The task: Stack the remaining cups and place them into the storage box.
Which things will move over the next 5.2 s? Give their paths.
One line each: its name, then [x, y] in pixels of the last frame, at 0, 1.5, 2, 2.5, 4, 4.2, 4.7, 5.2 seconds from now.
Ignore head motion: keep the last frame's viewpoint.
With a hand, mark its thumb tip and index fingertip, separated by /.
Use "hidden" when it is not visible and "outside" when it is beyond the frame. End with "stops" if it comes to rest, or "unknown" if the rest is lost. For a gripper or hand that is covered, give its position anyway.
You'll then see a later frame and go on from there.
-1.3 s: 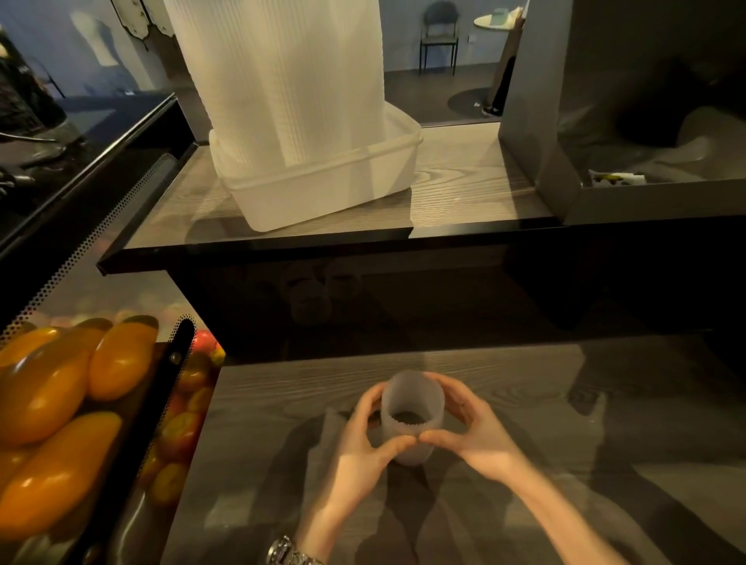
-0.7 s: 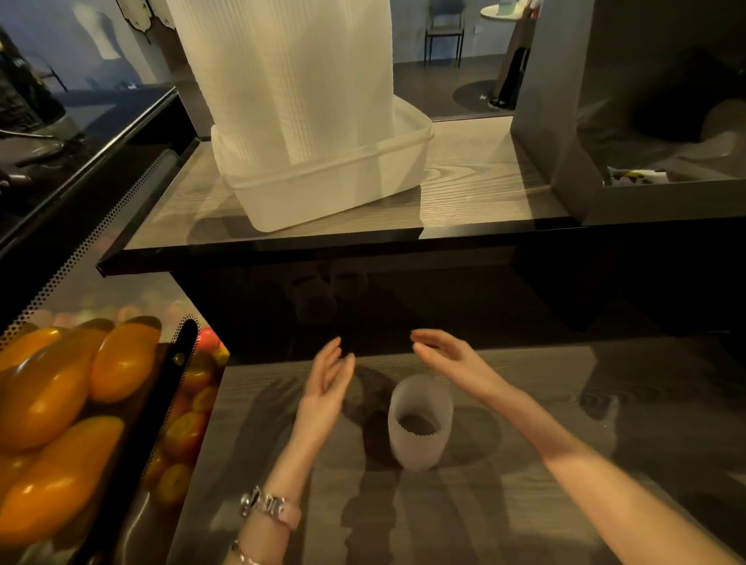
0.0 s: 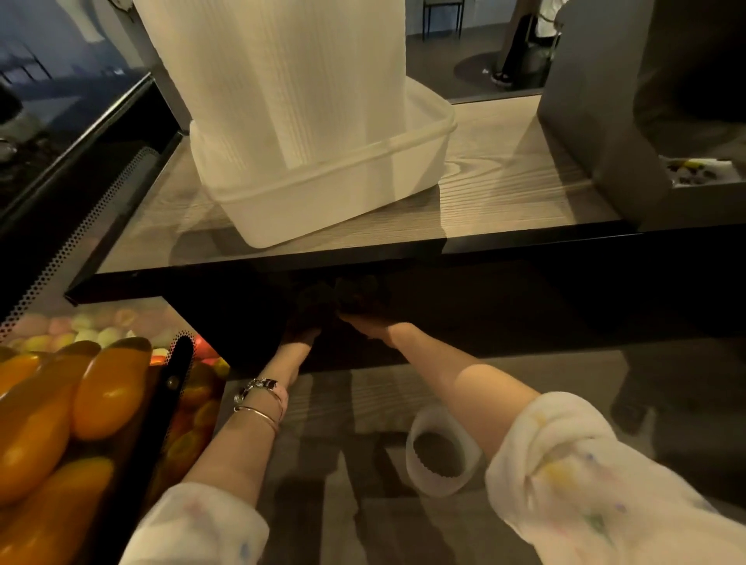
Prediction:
translucent ribbed cup: [317, 308] [400, 370] [429, 386] [453, 458] hidden hidden hidden hidden
translucent ribbed cup: [359, 294] [359, 294] [359, 294] [359, 294] [359, 294] [363, 294] [372, 294] [399, 367]
left hand: [321, 322]/[307, 315] [399, 393]/[376, 358] [434, 415]/[401, 356] [454, 480]/[427, 424] [353, 300]/[338, 281] [347, 287]/[343, 285] [370, 312]/[351, 297] [404, 399]/[379, 361]
right hand: [337, 310]/[346, 299] [405, 392]/[396, 358] [430, 405]/[428, 338] [445, 499]/[448, 411] [376, 280]/[387, 277] [384, 275]/[392, 274] [380, 311]/[388, 292] [397, 396]/[401, 354]

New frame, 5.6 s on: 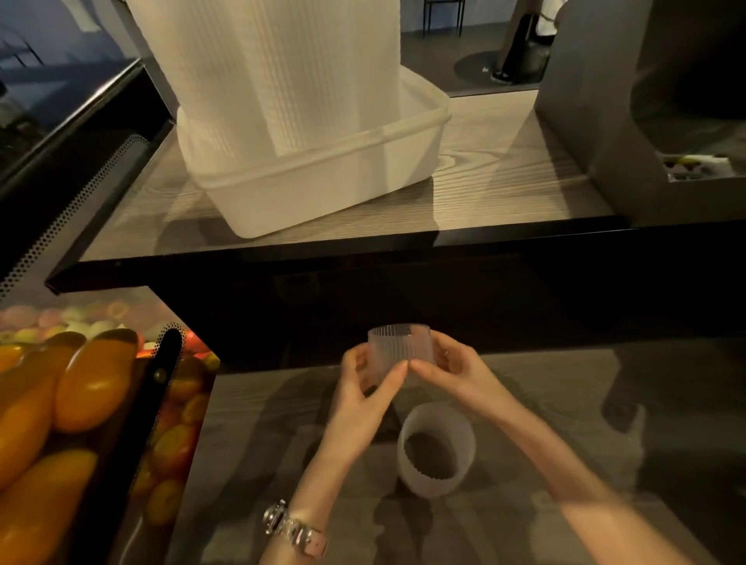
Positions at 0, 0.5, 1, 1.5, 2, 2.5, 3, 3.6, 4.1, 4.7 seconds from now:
translucent ribbed cup: [400, 353] [457, 458] [442, 462] hidden hidden hidden hidden hidden hidden hidden
translucent ribbed cup: [298, 288] [298, 288] [298, 288] [298, 288] [298, 288] [311, 304] [324, 320] [360, 385] [379, 368] [439, 455]
left hand: [407, 371]/[378, 339] [460, 476]/[416, 386] [441, 485]/[414, 425] [397, 437]/[363, 381] [296, 316]/[279, 297] [287, 287]/[284, 286] [321, 331]/[311, 320] [374, 414]/[351, 373] [389, 385]/[370, 357] [441, 489]/[412, 422]
right hand: [408, 369]/[404, 333] [450, 468]/[455, 375] [440, 485]/[444, 409] [442, 364]/[424, 351] [347, 294]/[352, 287] [336, 282]/[338, 284] [328, 341]/[327, 320] [364, 407]/[363, 357] [392, 368]/[390, 331] [442, 498]/[442, 408]

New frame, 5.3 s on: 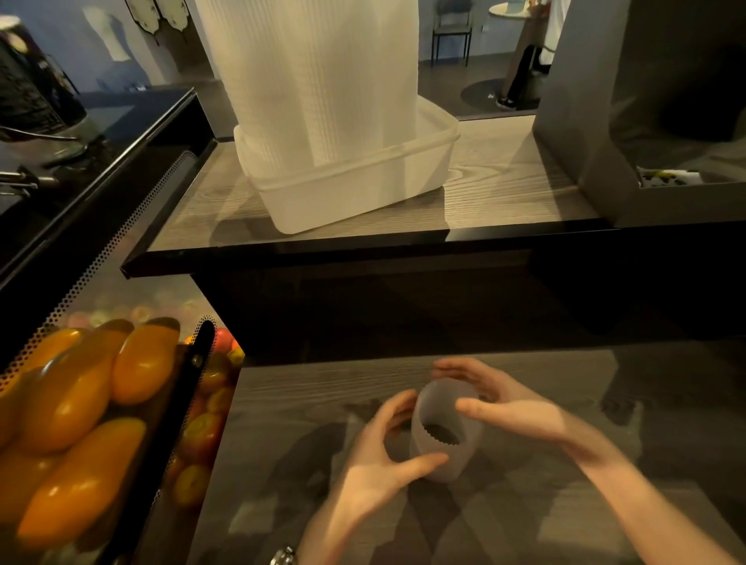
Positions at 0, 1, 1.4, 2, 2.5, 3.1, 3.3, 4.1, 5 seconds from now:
translucent ribbed cup: hidden hidden hidden [340, 347] [367, 369] [393, 371] [399, 380] [451, 383] hidden
left hand: [450, 457]/[421, 391] [270, 288]/[266, 291] unknown

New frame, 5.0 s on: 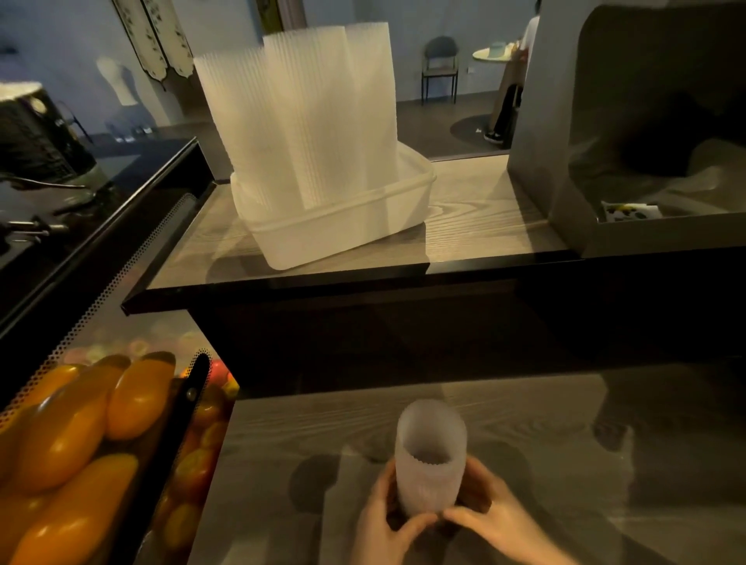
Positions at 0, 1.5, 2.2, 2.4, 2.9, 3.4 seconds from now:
stack of translucent ribbed cups: [430, 459] [376, 83] [370, 74] [365, 74] [363, 106] [366, 114]
tall stack of translucent ribbed cups: [317, 119] [317, 119] [233, 138] [238, 131] [287, 128] [294, 135]
tall stack of translucent ribbed cups: [245, 134] [245, 134] [230, 123] [226, 120] [214, 112] [218, 119]
left hand: [438, 515]/[408, 457] [377, 190]/[381, 187] [389, 199]/[379, 169] [368, 214]/[353, 190] [309, 165]/[237, 116] [307, 195]/[256, 173]
right hand: [438, 513]/[433, 449] [366, 124]/[403, 86] [345, 125]/[388, 88] [331, 180]/[358, 118] [338, 186]/[379, 149] [403, 141]/[436, 121]

